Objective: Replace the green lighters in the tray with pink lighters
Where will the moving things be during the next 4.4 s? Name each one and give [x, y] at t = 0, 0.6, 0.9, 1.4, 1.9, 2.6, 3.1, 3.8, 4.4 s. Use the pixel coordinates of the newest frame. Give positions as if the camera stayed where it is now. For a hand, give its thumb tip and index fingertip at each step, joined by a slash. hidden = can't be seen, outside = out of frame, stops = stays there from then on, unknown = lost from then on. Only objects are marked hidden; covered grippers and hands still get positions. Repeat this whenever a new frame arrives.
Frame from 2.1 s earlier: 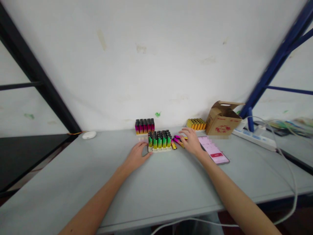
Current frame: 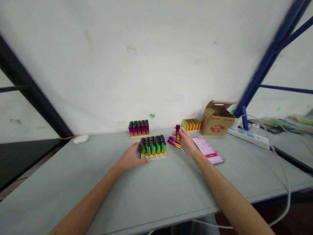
pink and yellow lighter: [178, 133] [180, 136] [177, 139] [176, 141] [175, 141] [172, 142] [160, 144] [149, 148] [148, 146]
left hand: [149, 160]/[146, 142] [153, 154]/[149, 140] [153, 154]/[149, 140] [153, 154]/[149, 141] [153, 154]/[149, 141] [153, 154]/[149, 140] [150, 156]/[147, 143] stops
right hand: [178, 129]/[176, 130] [181, 128]/[179, 138] [178, 132]/[177, 139] [175, 136]/[176, 141] [174, 137]/[174, 140] [171, 136]/[168, 139] [158, 146]/[156, 145] [149, 146]/[146, 142] [177, 138]/[175, 134]

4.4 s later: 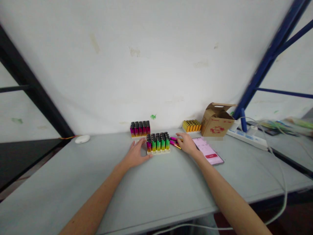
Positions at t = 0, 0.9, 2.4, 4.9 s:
pink and yellow lighter: [175, 138] [178, 133] [174, 139] [149, 150]
right hand: [178, 139]/[175, 135] [177, 133]/[174, 132] [173, 134]/[175, 142] [153, 149]/[148, 143]

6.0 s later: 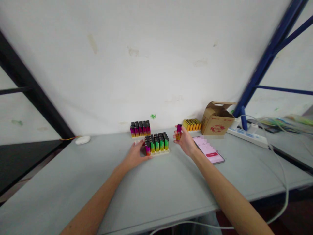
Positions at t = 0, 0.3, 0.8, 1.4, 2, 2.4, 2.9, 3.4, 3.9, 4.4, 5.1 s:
pink and yellow lighter: [179, 132] [178, 136] [174, 140] [170, 144] [168, 143] [159, 147] [156, 148] [156, 149] [154, 149] stops
right hand: [181, 125]/[176, 127] [179, 126]/[177, 137] [174, 134]/[175, 141] [170, 138]/[170, 143] [167, 137]/[165, 141] [157, 150]/[156, 151] [156, 149]/[155, 144] [156, 149]/[155, 144] [154, 149]/[154, 145] [157, 147]/[153, 144] [178, 142]/[178, 142]

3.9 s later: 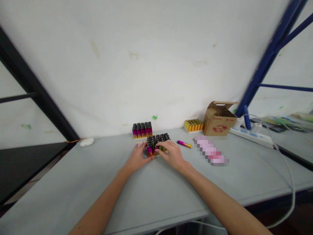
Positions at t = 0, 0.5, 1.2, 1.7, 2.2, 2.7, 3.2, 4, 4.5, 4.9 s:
pink and yellow lighter: [184, 144] [184, 144] [182, 143] [180, 133] [180, 139] [179, 141] [174, 144] [171, 146] [169, 145] [167, 143]
right hand: [156, 150]/[156, 146] [159, 148]/[155, 145] [180, 143]/[180, 143] [179, 130]/[174, 130] [179, 130]/[179, 141] [177, 133]/[178, 143] [171, 138]/[173, 147] [169, 141]/[169, 148] [170, 137]/[166, 143] [164, 142]/[162, 143]

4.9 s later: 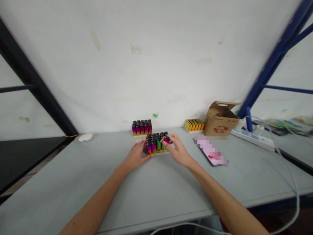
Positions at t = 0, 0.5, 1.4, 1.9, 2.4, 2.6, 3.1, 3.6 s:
pink and yellow lighter: [167, 142] [163, 146] [161, 146] [160, 147] [161, 147] [159, 148] [158, 148] [160, 152]
right hand: [164, 141]/[161, 142] [160, 149]/[159, 142] [162, 146]/[158, 142] [161, 146]/[159, 141] [164, 146]/[161, 141] [163, 145]/[160, 142] [166, 145]/[168, 132] [165, 154]/[165, 143]

